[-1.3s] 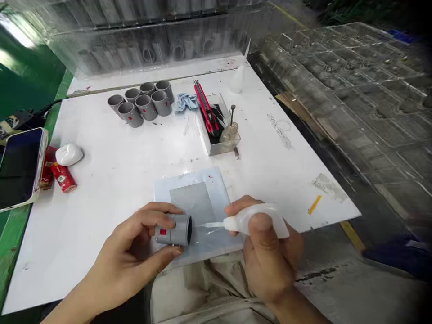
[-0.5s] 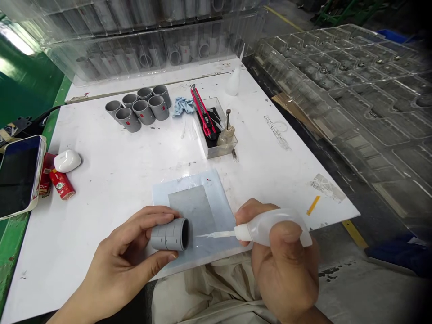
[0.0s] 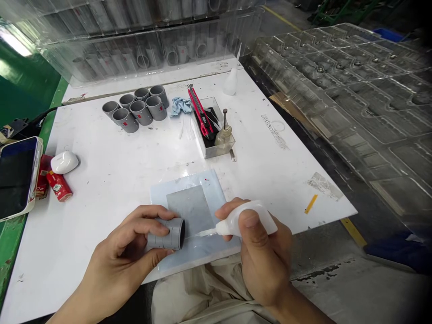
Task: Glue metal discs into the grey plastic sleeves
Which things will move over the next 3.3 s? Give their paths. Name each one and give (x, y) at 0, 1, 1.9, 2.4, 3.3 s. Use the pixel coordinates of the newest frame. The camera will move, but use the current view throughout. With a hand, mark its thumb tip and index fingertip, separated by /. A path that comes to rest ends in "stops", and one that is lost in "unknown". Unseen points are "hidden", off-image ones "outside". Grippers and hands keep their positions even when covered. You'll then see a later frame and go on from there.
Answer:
white glue bottle with long nozzle: (246, 221) (249, 219) (248, 219) (251, 222) (259, 221)
left hand: (167, 245)/(165, 237) (167, 241)/(166, 228) (169, 245)/(170, 222) stops
right hand: (243, 209)/(221, 220) (251, 208)/(220, 218) (247, 208)/(222, 215) (251, 211)/(224, 222) (267, 211)/(232, 217)

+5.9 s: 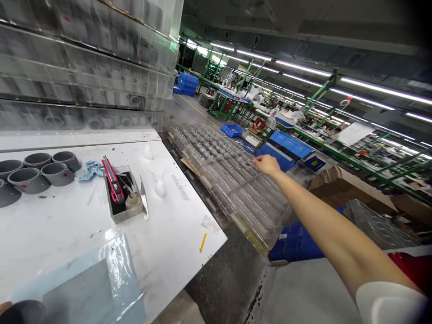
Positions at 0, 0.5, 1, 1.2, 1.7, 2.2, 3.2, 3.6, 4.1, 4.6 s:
round metal disc: hidden hidden hidden (143, 254) (144, 254) (89, 309) outside outside outside outside

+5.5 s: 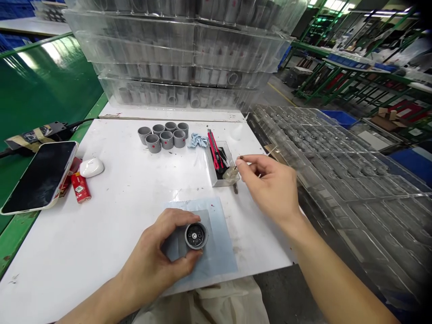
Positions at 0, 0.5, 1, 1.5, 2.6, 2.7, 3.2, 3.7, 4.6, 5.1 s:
grey plastic sleeve with red mark: (196, 237) (194, 232) (194, 232) (197, 238) (200, 248) (200, 249) (203, 245) (204, 245) (157, 243) hidden
white glue bottle with long nozzle: (250, 169) (250, 169) (250, 169) (250, 169) (250, 169) (250, 169) (250, 169) (250, 169) (250, 169) (267, 185)
thin metal rod tool with round head: (237, 167) (225, 187) (207, 217) (289, 182) (227, 244) (211, 241) (220, 236) (295, 204) (239, 169) (239, 169)
left hand: (191, 245)/(201, 223) (191, 243)/(198, 219) (192, 243)/(197, 216) (191, 244)/(202, 221) (194, 256)/(214, 234) (192, 257)/(215, 236) (195, 255)/(211, 220) (193, 252)/(209, 224) (157, 243)/(167, 231) unknown

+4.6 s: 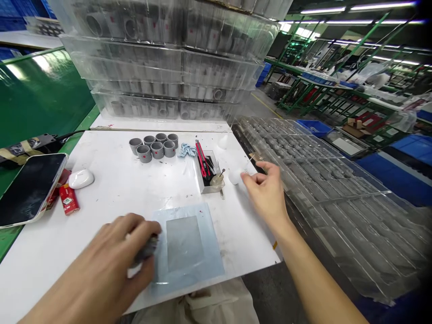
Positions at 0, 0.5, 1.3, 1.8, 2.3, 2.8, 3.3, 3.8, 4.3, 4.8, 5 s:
white glue bottle with long nozzle: (236, 176) (250, 190) (250, 193) (283, 187) (258, 261) (240, 254) (237, 254) (239, 253) (237, 256) (247, 247) (249, 245)
grey plastic sleeve with red mark: (144, 153) (144, 153) (144, 152) (166, 237) (171, 255) (169, 259) (169, 259) (169, 260) (169, 261) (169, 259) (165, 255)
right hand: (243, 173)/(253, 164) (246, 191)/(252, 190) (243, 192)/(247, 195) (279, 186)/(283, 176) (253, 258)/(234, 248) (238, 257)/(220, 248) (234, 254)/(217, 247) (237, 255)/(220, 248) (234, 258)/(219, 250) (256, 240)/(228, 248) (259, 245)/(231, 246)

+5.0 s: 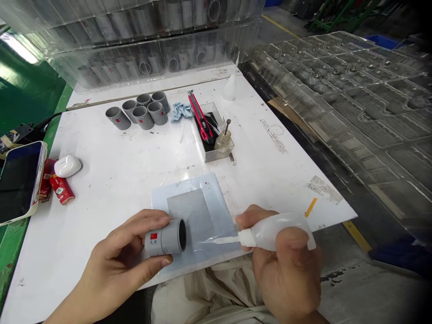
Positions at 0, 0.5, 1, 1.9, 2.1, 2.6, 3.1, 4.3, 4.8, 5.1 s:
white glue bottle with long nozzle: (277, 232) (253, 225) (248, 221) (245, 220) (245, 223) (258, 222) (255, 230) (251, 230) (255, 238) (240, 235)
left hand: (164, 251)/(167, 225) (168, 248)/(170, 230) (168, 251)/(171, 233) (166, 250)/(171, 230) (166, 251)/(171, 231) (164, 252)/(161, 252) (170, 249)/(169, 222) (168, 255)/(172, 224) (160, 245)/(153, 247) (157, 247)/(155, 254)
right hand: (294, 228)/(245, 227) (257, 224)/(224, 216) (249, 216)/(222, 213) (243, 213)/(220, 214) (241, 216)/(219, 220) (267, 211)/(232, 219) (256, 227)/(226, 219) (253, 221)/(224, 227) (264, 234)/(225, 233) (238, 228)/(211, 237)

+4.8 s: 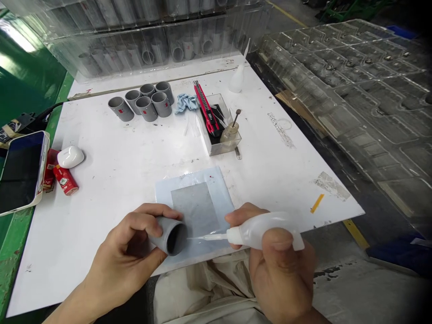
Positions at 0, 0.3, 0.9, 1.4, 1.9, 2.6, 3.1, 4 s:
white glue bottle with long nozzle: (266, 231) (249, 229) (244, 229) (244, 226) (261, 226) (256, 227) (254, 221) (253, 216)
left hand: (165, 237)/(159, 239) (161, 239)/(160, 246) (160, 237)/(162, 243) (160, 235)/(164, 242) (161, 235)/(168, 238) (168, 234)/(176, 216) stops
right hand: (276, 227)/(233, 226) (249, 221)/(218, 230) (241, 223)/(214, 231) (239, 218)/(216, 223) (269, 218)/(233, 221) (255, 219)/(226, 221) (253, 215)/(227, 217) (251, 210)/(224, 210)

